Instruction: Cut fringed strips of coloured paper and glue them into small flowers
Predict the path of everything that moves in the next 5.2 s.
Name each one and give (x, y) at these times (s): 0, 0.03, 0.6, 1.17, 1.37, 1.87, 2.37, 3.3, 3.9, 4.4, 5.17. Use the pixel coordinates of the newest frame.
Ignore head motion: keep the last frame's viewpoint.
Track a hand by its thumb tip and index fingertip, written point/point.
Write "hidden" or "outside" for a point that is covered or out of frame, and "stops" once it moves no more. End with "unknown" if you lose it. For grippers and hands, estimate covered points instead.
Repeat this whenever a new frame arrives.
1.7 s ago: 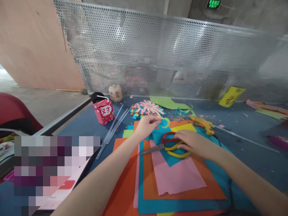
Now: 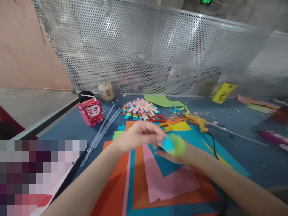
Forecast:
green serrated paper circle: (176, 146) (169, 131) (160, 132) (160, 132) (160, 132) (159, 133) (161, 133) (168, 161) (165, 160) (166, 166) (166, 166)
blue serrated paper circle: (168, 144) (162, 130) (158, 131) (158, 131) (158, 131) (157, 131) (159, 132) (169, 156) (169, 156) (169, 157) hidden
yellow hot glue gun: (197, 122) (197, 122) (197, 122) (197, 122) (197, 122) (197, 122) (197, 122) (206, 114) (210, 110) (205, 113) (208, 108)
pink paper sheet: (171, 179) (171, 179) (161, 177) (167, 182) (174, 184) (171, 185) (194, 172) (182, 180) stops
cut blue paper sheet: (173, 161) (174, 158) (173, 145) (174, 148) (173, 152) (172, 143) (172, 147) (178, 149) stops
small orange paper sheet: (141, 183) (141, 183) (141, 183) (145, 184) (145, 183) (145, 183) (146, 180) stops
left hand: (164, 144)/(164, 144) (161, 131)/(160, 132) (156, 126)/(157, 126) unknown
right hand: (156, 153)/(148, 141) (155, 153)/(147, 140) (164, 194)/(156, 155) (167, 183)/(165, 169) (176, 166)/(169, 154) (165, 171)/(157, 155) (158, 200)/(151, 163) unknown

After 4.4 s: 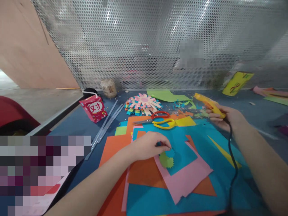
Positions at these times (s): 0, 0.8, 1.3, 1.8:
yellow hot glue gun: (212, 107) (214, 101) (220, 95) (218, 96)
left hand: (168, 149)/(171, 151) (206, 102)/(196, 100) (195, 107)/(191, 103) unknown
right hand: (212, 104)/(207, 105) (217, 99)/(212, 105) (225, 97)/(221, 107) (212, 103)/(213, 107)

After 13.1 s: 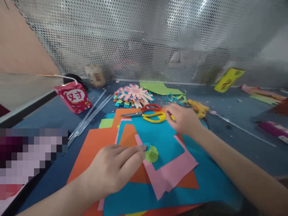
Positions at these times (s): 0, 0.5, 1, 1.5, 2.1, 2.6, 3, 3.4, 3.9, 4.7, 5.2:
blue serrated paper circle: (147, 147) (153, 154) (159, 160) (156, 152) (153, 157) (152, 156) stops
left hand: (140, 158)/(143, 159) (139, 174)/(148, 166) (146, 189)/(151, 182) (139, 162)/(140, 175) (143, 176)/(145, 180) (147, 177)/(146, 181) (148, 179)/(147, 182) (152, 179)/(147, 182) (152, 179)/(150, 180) (150, 176)/(150, 177) (149, 171)/(151, 173)
right hand: (168, 114)/(167, 115) (159, 144)/(159, 150) (159, 151)/(164, 158) (158, 145)/(163, 153) (157, 149)/(161, 156) (154, 149)/(160, 155) (153, 150)/(159, 154) (156, 150)/(154, 152) (154, 154)/(153, 153) (156, 151)/(155, 153) (156, 151)/(155, 152)

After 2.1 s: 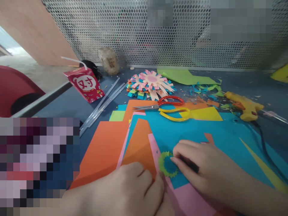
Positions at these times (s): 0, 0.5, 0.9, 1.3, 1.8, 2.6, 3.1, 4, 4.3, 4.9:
left hand: (157, 192)/(159, 197) (162, 197)/(160, 197) (163, 200)/(160, 199) (169, 203)/(161, 200) (171, 206)/(165, 199) (166, 200)/(165, 196) (165, 191)/(168, 191) (167, 189)/(167, 187) (164, 186)/(164, 186) (160, 186)/(160, 188)
right hand: (176, 156)/(181, 167) (172, 155)/(180, 165) (171, 155)/(178, 163) (175, 159)/(173, 161) (172, 162)/(170, 161) (175, 159)/(173, 162) (175, 158)/(173, 160) (172, 164)/(167, 163) (171, 164)/(167, 162) (171, 165)/(161, 158)

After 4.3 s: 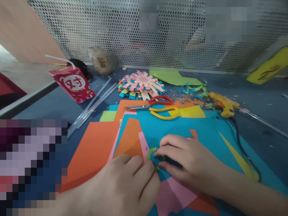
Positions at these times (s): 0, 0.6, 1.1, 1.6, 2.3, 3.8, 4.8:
left hand: (151, 180)/(152, 180) (148, 180)/(148, 183) (146, 180)/(145, 188) (149, 188)/(153, 184) (148, 191)/(152, 188) (147, 187)/(148, 189) (143, 178)/(151, 174)
right hand: (160, 160)/(156, 158) (160, 160)/(150, 155) (159, 158)/(144, 145) (161, 158)/(149, 143) (164, 156)/(151, 145) (169, 164)/(158, 160) (167, 160)/(152, 149)

